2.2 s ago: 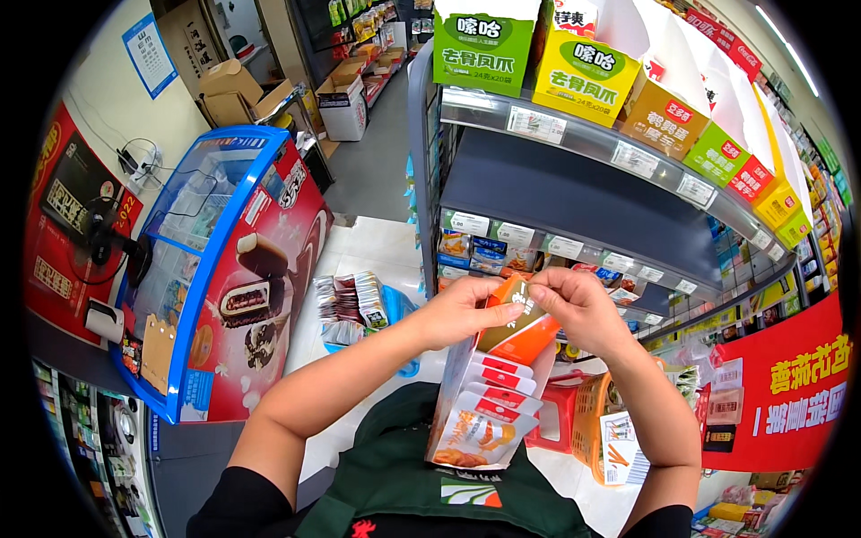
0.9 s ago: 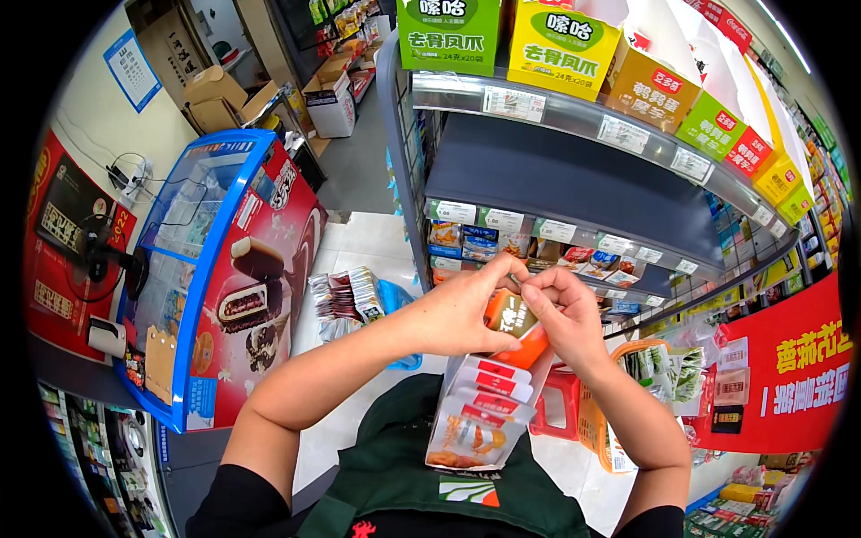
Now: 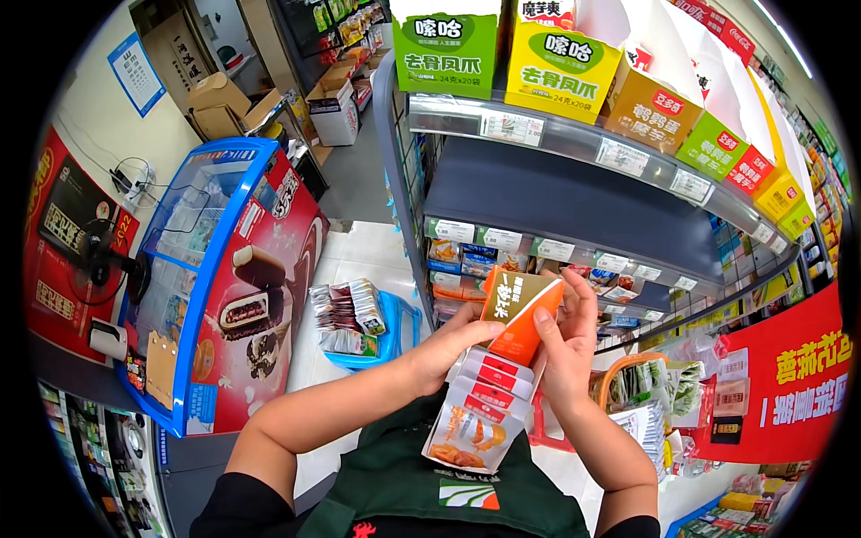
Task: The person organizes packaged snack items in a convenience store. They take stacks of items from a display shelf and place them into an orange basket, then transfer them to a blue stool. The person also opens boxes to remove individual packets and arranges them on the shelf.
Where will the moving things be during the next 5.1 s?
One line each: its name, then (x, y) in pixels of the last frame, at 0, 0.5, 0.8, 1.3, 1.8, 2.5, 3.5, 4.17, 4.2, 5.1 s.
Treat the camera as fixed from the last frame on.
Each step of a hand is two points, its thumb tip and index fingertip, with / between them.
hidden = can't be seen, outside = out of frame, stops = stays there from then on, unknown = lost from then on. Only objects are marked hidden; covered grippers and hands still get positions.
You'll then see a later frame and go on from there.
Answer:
orange and white konjac snack box: (490, 377) (492, 388) (489, 402) (501, 422) (503, 421) (505, 418) (510, 418) (503, 418) (503, 418) (487, 389)
orange and brown cardboard flap piece: (523, 288) (524, 301) (517, 326) (525, 334) (533, 342) (534, 342) (616, 361) hidden hidden (552, 409)
left hand: (499, 320)/(504, 315) (511, 322)/(516, 317) (513, 339)/(520, 329) (531, 360)/(532, 352) (536, 355)/(547, 343) (532, 355)/(542, 344) (538, 362)/(556, 349) (551, 372)/(556, 362) (549, 370)/(554, 360) (500, 338)/(509, 305)
right hand: (543, 309)/(560, 274) (534, 332)/(534, 297) (533, 345)/(537, 325) (551, 350)/(547, 341) (573, 348)/(572, 345) (570, 357)/(561, 344) (591, 343)/(595, 340) (598, 363)/(591, 358) (596, 364)/(588, 359) (563, 394)/(567, 399)

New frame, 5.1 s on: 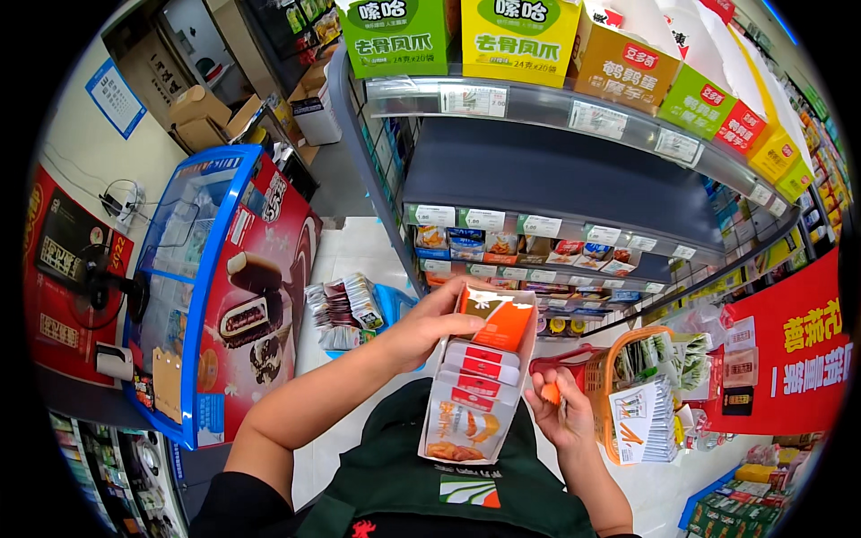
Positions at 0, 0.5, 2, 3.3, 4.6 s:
orange and white konjac snack box: (479, 377) (472, 370) (446, 158) (425, 148) (425, 148)
left hand: (485, 322)/(495, 287) (444, 321)/(458, 290) (446, 186)/(413, 156) (417, 355)/(416, 331) (211, 295)/(217, 288)
right hand: (561, 376)/(566, 381) (498, 440)/(498, 406) (462, 151)/(465, 166) (424, 324)/(400, 337) (224, 285)/(214, 294)

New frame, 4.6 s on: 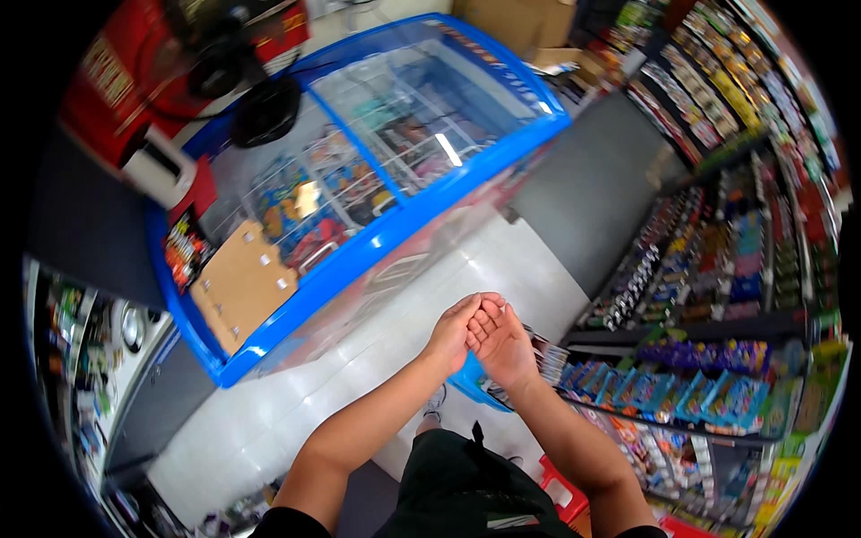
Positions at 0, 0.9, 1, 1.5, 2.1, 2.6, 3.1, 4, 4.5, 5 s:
white and light blue snack box: hidden hidden hidden (687, 481) (685, 485) (655, 536) (715, 503) (730, 434) stops
left hand: (478, 298)/(495, 300) (692, 480)/(690, 482) (689, 488)/(688, 488) (685, 489)/(680, 473) (684, 494)/(675, 475) outside/(640, 526) (703, 519)/(698, 492) (709, 467)/(711, 435) (685, 499)/(689, 483) (670, 488)/(671, 462)
right hand: (509, 307)/(488, 307) (684, 487)/(685, 484) (681, 494)/(682, 491) (686, 481)/(683, 476) (676, 487)/(674, 482) outside (697, 522)/(695, 506) (728, 435)/(721, 422) (685, 488)/(684, 484) (684, 470)/(681, 464)

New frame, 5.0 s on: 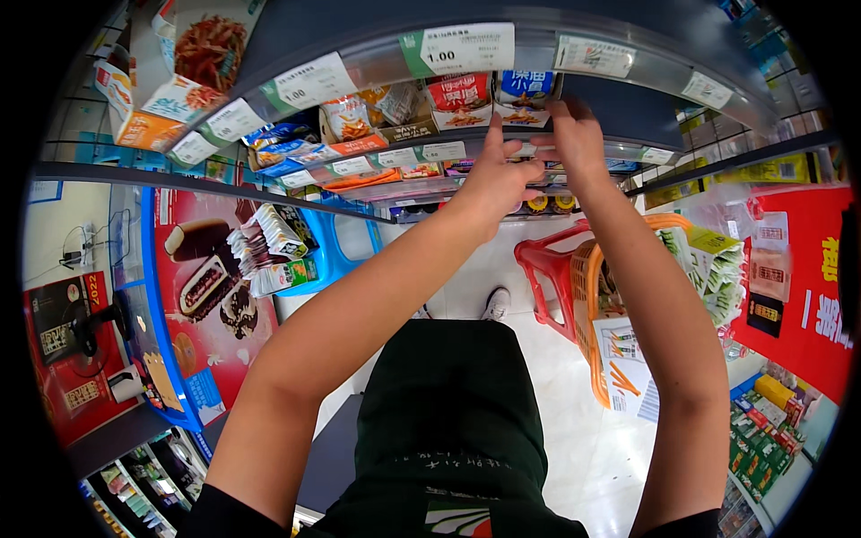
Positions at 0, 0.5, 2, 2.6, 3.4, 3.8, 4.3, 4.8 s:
box of blue fish snack packets: (526, 97) (542, 106) outside (263, 4) stops
box of red fish snack packets: (459, 100) (459, 100) (459, 100) (459, 100) (483, 85) (498, 179) (586, 203) outside
left hand: (542, 163)/(493, 122) (535, 151)/(490, 131) (214, 122)/(225, 67) (450, 179)/(434, 135) (480, 171)/(443, 107) (484, 283)/(457, 201) (479, 468)/(484, 313) (402, 111)/(340, 3)
right hand: (552, 101)/(552, 101) (568, 120)/(551, 121) outside (520, 129)/(524, 117) (511, 84)/(493, 83) (528, 243)/(515, 213) (650, 358)/(617, 339) outside

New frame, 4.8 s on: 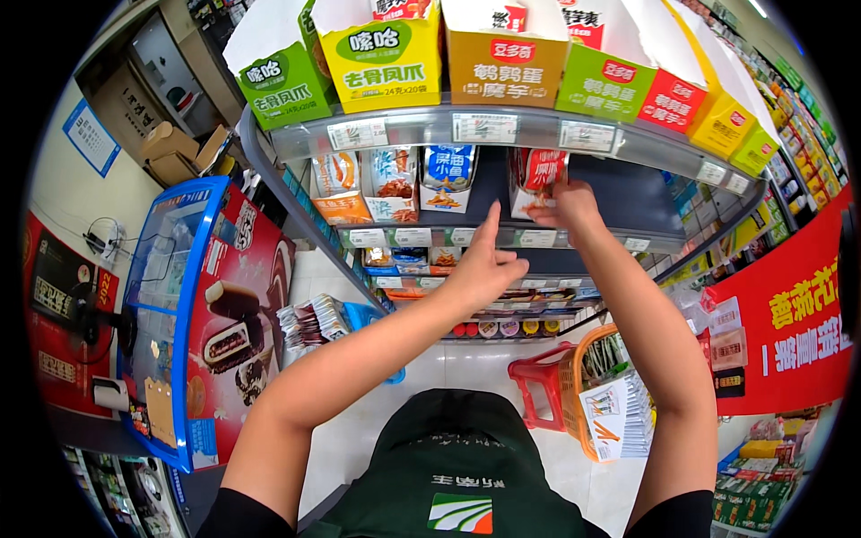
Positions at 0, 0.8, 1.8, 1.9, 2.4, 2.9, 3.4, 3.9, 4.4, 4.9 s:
box of red fish snack packets: (537, 183) (497, 177) stops
box of orange-brown fish snack packets: (482, 257) (482, 257) (492, 257) (496, 264) (510, 328) (533, 358) (544, 352) (528, 343) (529, 346) (543, 362)
bunch of orange-brown fish snack packets: hidden hidden hidden hidden (509, 339) (532, 379) (590, 384) (550, 381) (625, 385) (550, 380)
left hand: (526, 265)/(495, 206) (453, 299)/(440, 270) (484, 298)/(460, 267) (489, 297)/(461, 271) (488, 340)/(499, 332) (525, 380)/(499, 323) (531, 374)/(497, 316) (530, 379)/(472, 323) (523, 376)/(477, 315) (532, 393)/(492, 331)
right hand: (555, 188)/(540, 188) (495, 277)/(495, 269) (511, 256)/(510, 257) (516, 269)/(513, 272) (532, 377)/(530, 360) (555, 419)/(564, 391) (600, 389)/(613, 359) (527, 430)/(566, 376) (638, 407)/(651, 370) (550, 400)/(558, 367)

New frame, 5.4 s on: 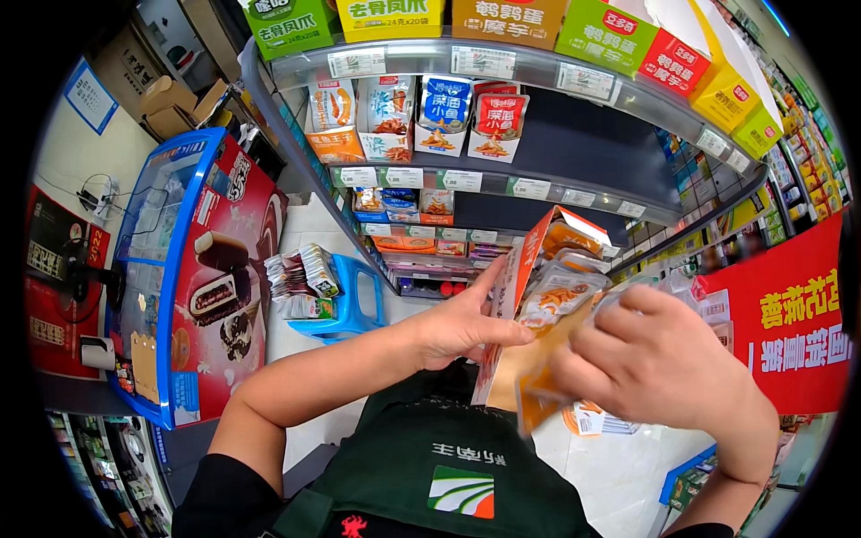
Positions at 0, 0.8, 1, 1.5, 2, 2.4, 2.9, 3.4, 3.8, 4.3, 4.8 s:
box of orange-brown fish snack packets: (541, 309) (543, 286) (549, 284) (553, 292) (564, 296) (565, 303) (561, 312) (564, 317) (564, 301) (563, 291) (561, 311)
bunch of orange-brown fish snack packets: (554, 379) (531, 335) (537, 328) (542, 323) (562, 335) (563, 335) (561, 286) (566, 281) (614, 292) (682, 272) (603, 283)
left hand: (530, 335)/(499, 268) (524, 302)/(503, 250) (532, 306)/(507, 239) (540, 309)/(507, 252) (549, 318)/(519, 257) (546, 318)/(522, 267) (547, 324)/(533, 275) (544, 333)/(526, 285) (546, 311)/(541, 270) (556, 315)/(515, 259) (547, 326)/(517, 270)
right hand: (596, 368)/(596, 356) (569, 319)/(562, 299) (576, 309)/(536, 268) (588, 314)/(568, 281) (604, 342)/(593, 312) (600, 343)/(587, 309) (590, 322)/(588, 312) (580, 328)/(574, 321) (631, 301)/(645, 303) (707, 271)/(680, 240) (609, 310)/(627, 258)

